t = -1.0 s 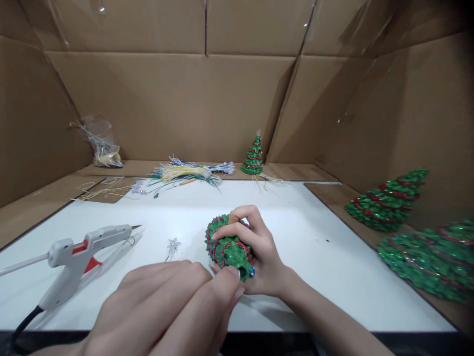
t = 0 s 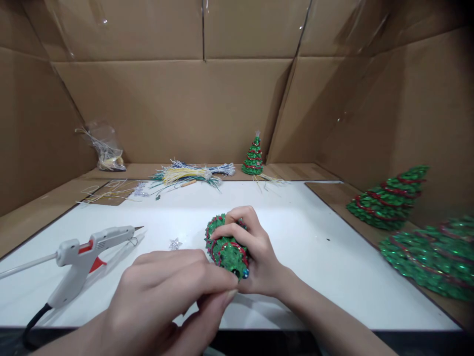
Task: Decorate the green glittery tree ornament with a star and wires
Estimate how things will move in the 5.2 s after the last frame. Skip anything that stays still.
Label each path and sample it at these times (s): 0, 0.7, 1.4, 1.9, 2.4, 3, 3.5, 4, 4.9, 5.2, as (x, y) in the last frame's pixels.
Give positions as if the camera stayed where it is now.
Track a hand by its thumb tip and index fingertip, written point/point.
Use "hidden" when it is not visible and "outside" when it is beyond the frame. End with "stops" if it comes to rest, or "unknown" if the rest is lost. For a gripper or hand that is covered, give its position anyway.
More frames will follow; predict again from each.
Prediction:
thin black and white wire pair: hidden hidden hidden hidden hidden hidden hidden (234, 268) (167, 236) (163, 238)
left hand: (215, 281)/(233, 296) (204, 278)/(218, 286) (213, 300)/(224, 282) (209, 300)/(217, 283) (209, 291)/(220, 285) (207, 283)/(228, 293) (208, 276)/(224, 282) (202, 272)/(221, 278) (201, 227)/(204, 237) (202, 226)/(204, 237)
right hand: (218, 266)/(213, 241) (215, 269)/(212, 241) (215, 271)/(213, 242) (214, 269)/(212, 241) (213, 271)/(213, 240) (213, 266)/(212, 242) (213, 276)/(213, 241) (214, 277)/(214, 240) (218, 229)/(221, 216) (217, 219)/(224, 211)

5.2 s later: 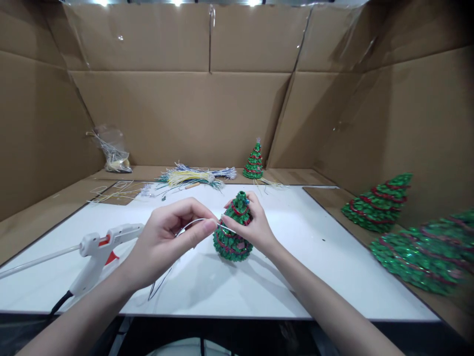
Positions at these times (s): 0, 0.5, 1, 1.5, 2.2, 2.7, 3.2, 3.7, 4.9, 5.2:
thin black and white wire pair: (183, 228) (182, 230) (194, 234) (192, 234) (191, 240) (226, 242) (195, 243) (193, 244) (195, 214) (198, 210)
left hand: (215, 220)/(216, 229) (212, 222)/(213, 232) (223, 230)/(222, 241) (219, 227)/(218, 237) (219, 234)/(220, 244) (223, 239)/(230, 242) (220, 241)/(226, 244) (221, 242)/(228, 248) (223, 205)/(226, 210) (226, 201)/(229, 206)
right hand: (223, 217)/(229, 211) (230, 221)/(237, 193) (228, 242)/(228, 243) (233, 237)/(233, 244) (235, 238)/(235, 245) (236, 242)/(237, 250) (234, 245)/(237, 236) (237, 239)/(234, 243) (237, 211)/(243, 181) (224, 221)/(226, 201)

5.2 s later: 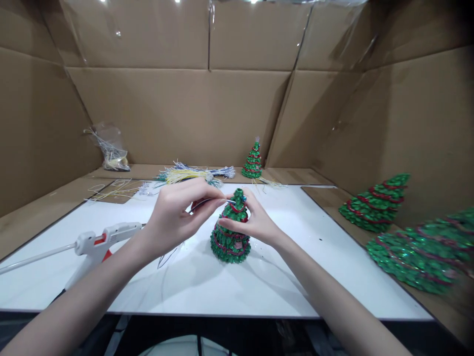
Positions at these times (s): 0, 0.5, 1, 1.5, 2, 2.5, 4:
green glittery tree ornament: (232, 230) (233, 236) (234, 238) (233, 240) (235, 240) (233, 240) (235, 234)
thin black and white wire pair: (194, 209) (235, 229) (237, 246) hidden hidden hidden hidden
left hand: (223, 200)/(225, 205) (219, 225)/(225, 232) (216, 250)/(218, 260) (211, 252)/(212, 272) (211, 247)/(221, 257) (212, 253)/(214, 271) (216, 255)/(213, 274)
right hand: (221, 220)/(223, 200) (222, 243)/(223, 232) (221, 253)/(219, 237) (218, 255)/(222, 241) (220, 250)/(222, 239) (217, 254)/(220, 240) (223, 251)/(222, 238)

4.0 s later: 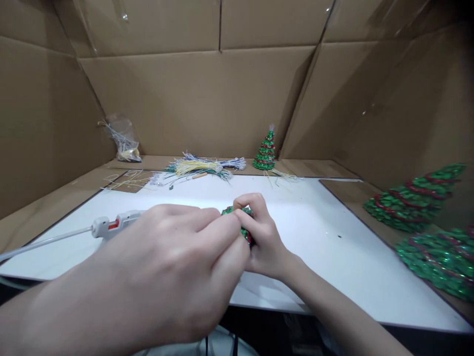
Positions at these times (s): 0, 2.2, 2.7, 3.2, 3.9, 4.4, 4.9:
green glittery tree ornament: (243, 225) (246, 212) (240, 212) (235, 211) (234, 230) stops
thin black and white wire pair: hidden hidden hidden hidden (231, 244) (205, 258) (229, 254)
left hand: (221, 246)/(218, 265) (217, 243)/(252, 255) unknown

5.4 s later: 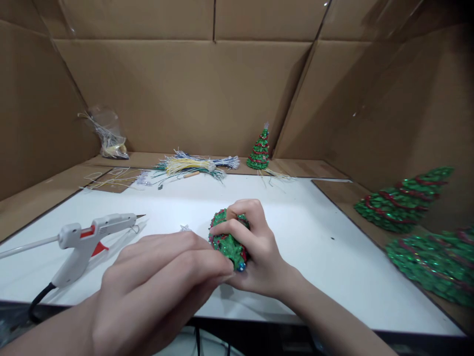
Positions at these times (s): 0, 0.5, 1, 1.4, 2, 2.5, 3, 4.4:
green glittery tree ornament: (229, 240) (228, 240) (229, 240) (229, 243) (227, 238) (235, 240) (232, 241) (248, 258)
thin black and white wire pair: (209, 273) (198, 269) (204, 285) (210, 275) (219, 262) (222, 261) (225, 260) (161, 246)
left hand: (210, 266)/(228, 277) (210, 261)/(223, 264) (219, 274)/(225, 279) (210, 275)/(225, 287) (209, 266)/(225, 258) (205, 258)/(221, 265) (204, 271)/(221, 269) (209, 292)/(223, 296)
right hand: (214, 261)/(212, 238) (213, 263)/(213, 237) (216, 259)/(213, 236) (216, 261)/(212, 238) (216, 258)/(212, 233) (219, 267)/(224, 237) (217, 273)/(215, 244) (243, 295)/(227, 262)

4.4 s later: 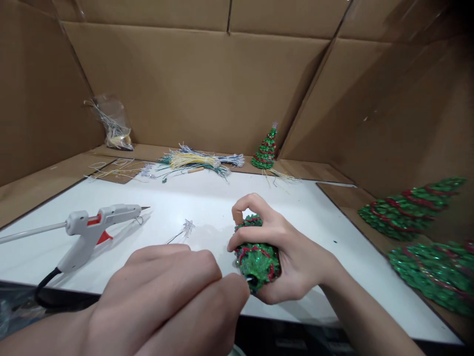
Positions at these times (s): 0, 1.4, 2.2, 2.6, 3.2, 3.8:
left hand: (222, 286)/(236, 291) (239, 309)/(235, 295) (244, 309)/(235, 295) (248, 305)/(241, 294) (241, 318)/(241, 300) (230, 306)/(236, 292)

